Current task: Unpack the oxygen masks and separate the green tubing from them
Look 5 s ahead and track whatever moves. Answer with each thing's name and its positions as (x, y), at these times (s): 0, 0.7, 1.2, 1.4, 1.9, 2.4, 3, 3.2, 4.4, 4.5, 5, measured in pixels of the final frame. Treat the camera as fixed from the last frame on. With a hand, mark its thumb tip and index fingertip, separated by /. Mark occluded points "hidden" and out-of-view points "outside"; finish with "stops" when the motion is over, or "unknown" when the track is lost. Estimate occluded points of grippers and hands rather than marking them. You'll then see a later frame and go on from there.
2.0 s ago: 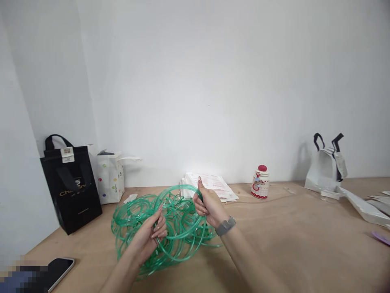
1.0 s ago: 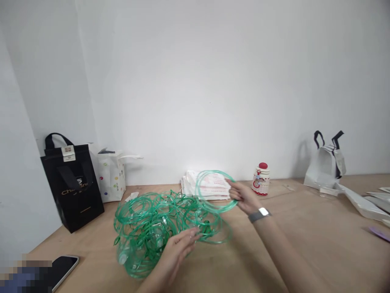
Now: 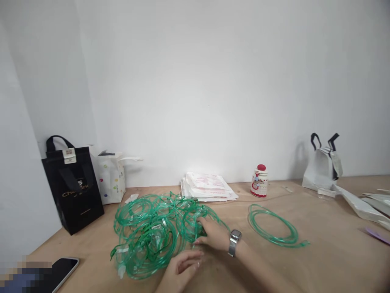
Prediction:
green oxygen tubing: (198, 220) (212, 187) (207, 226) (202, 233) (195, 226) (186, 246) (188, 254) (190, 255) (189, 255) (191, 254) (192, 253)
clear green oxygen mask: (190, 204) (190, 204) (190, 204) (190, 204) (188, 201) (174, 210) (174, 219) (178, 220) (178, 218) (182, 212) (186, 205)
left hand: (200, 263)/(203, 253) (194, 251)/(195, 257) (195, 253)/(195, 258) (195, 252)/(194, 256) (168, 229)/(168, 221) (168, 220)/(172, 225) (169, 231)/(167, 236) (172, 231)/(170, 240) (171, 233)/(173, 229) (171, 233)/(172, 230) (163, 222)/(158, 210)

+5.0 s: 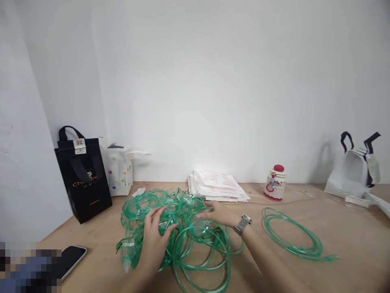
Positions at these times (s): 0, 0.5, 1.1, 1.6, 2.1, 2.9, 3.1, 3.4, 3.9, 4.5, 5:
green oxygen tubing: (201, 256) (204, 240) (205, 210) (192, 223) (210, 202) (200, 198) (209, 188) (183, 185) (190, 219) (208, 182) (199, 206)
left hand: (171, 220)/(165, 207) (184, 217)/(182, 203) (165, 165)/(167, 182) (186, 177)/(185, 196) (178, 171)/(178, 187) (188, 179)/(187, 188) (183, 177)/(179, 192) (152, 158)/(155, 173) (185, 176)/(183, 192) (181, 171)/(181, 178) (183, 173)/(183, 190)
right hand: (199, 214)/(200, 205) (208, 209)/(205, 215) (227, 177)/(218, 178) (197, 200)/(201, 172) (242, 160)/(239, 174) (222, 168)/(215, 178) (243, 159)/(236, 170) (205, 186)/(201, 191) (193, 194)/(188, 174) (242, 163)/(230, 160) (210, 182)/(209, 154)

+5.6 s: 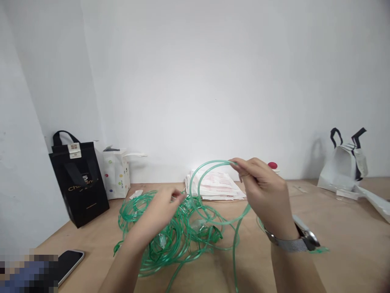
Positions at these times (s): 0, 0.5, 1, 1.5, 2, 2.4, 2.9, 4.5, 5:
green oxygen tubing: (219, 193) (249, 189) (244, 183) hidden (187, 225) (175, 204) (216, 165) (205, 255) (288, 250)
left hand: (189, 194)/(188, 198) (202, 237)/(212, 248) unknown
right hand: (237, 167)/(226, 164) (272, 161)/(263, 157) (279, 160)/(267, 155) (237, 180)/(219, 182) (196, 202)/(192, 178) (206, 186)/(197, 187) (248, 153)/(241, 158) (192, 205)/(190, 211) unknown

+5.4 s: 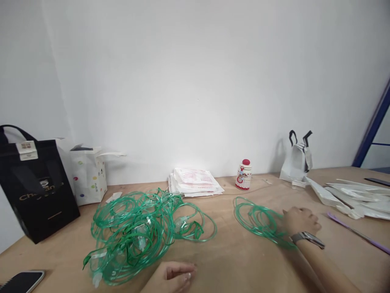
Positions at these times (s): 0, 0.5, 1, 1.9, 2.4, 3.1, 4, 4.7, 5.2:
green oxygen tubing: (195, 223) (195, 223) (181, 224) (185, 232) (185, 234) (193, 240) (192, 234) (182, 207) (165, 193)
clear green oxygen mask: (187, 227) (183, 227) (177, 220) (173, 245) (174, 249) (154, 233) (144, 228) stops
left hand: (190, 275)/(196, 268) (175, 249)/(180, 240) (165, 235)/(174, 235) (171, 244)/(167, 224) (176, 256)/(180, 247) (158, 238)/(160, 229) (165, 254)/(177, 241) (170, 183)/(171, 185) (139, 171)/(141, 182)
right hand: (282, 206)/(278, 210) (192, 236)/(184, 222) (196, 228)/(186, 227) (185, 243)/(187, 252) (183, 235)/(189, 253) (198, 214)/(198, 229) (186, 263)/(187, 252) (192, 168)/(191, 180) (187, 182)/(186, 186)

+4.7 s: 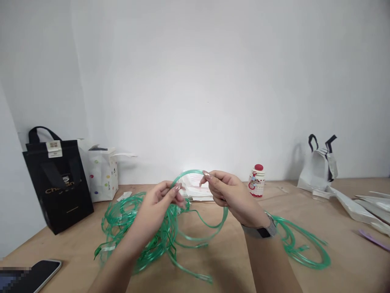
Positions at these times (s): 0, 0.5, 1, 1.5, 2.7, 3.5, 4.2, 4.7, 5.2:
green oxygen tubing: (198, 208) (181, 192) (183, 217) (171, 188) (211, 197) (194, 225) (171, 211) (250, 201) (295, 246)
left hand: (182, 185)/(182, 186) (152, 171)/(154, 181) (175, 183)/(175, 196) (136, 173)/(140, 191) (178, 193)/(186, 193) (171, 188)/(183, 196) (156, 175)/(151, 195) (177, 221)/(180, 223) (195, 277)/(197, 283)
right hand: (205, 170)/(202, 182) (199, 184)/(198, 188) (192, 186)/(180, 184) (184, 184)/(179, 184) (235, 166)/(244, 186) (198, 198)/(201, 180) (186, 188)/(198, 198) (267, 182)/(273, 195) (297, 214)/(298, 211)

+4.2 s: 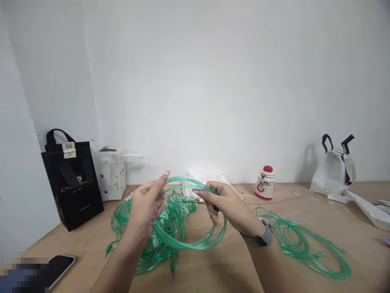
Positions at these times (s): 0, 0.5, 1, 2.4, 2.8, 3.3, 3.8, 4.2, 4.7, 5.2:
green oxygen tubing: (188, 213) (262, 204) (311, 254) (321, 256) stops
clear green oxygen mask: (188, 206) (188, 206) (188, 206) (191, 211) (190, 216) (190, 212) stops
left hand: (166, 176)/(161, 196) (186, 223)/(188, 226) (204, 281)/(206, 288) (184, 262)/(191, 261) (185, 264)/(191, 261) stops
right hand: (196, 190)/(208, 201) (279, 186)/(287, 199) (312, 219)/(313, 217) (201, 213)/(196, 206) (200, 218)/(197, 214) (197, 211)/(195, 209) (195, 207)/(194, 208) (194, 208)/(194, 210) stops

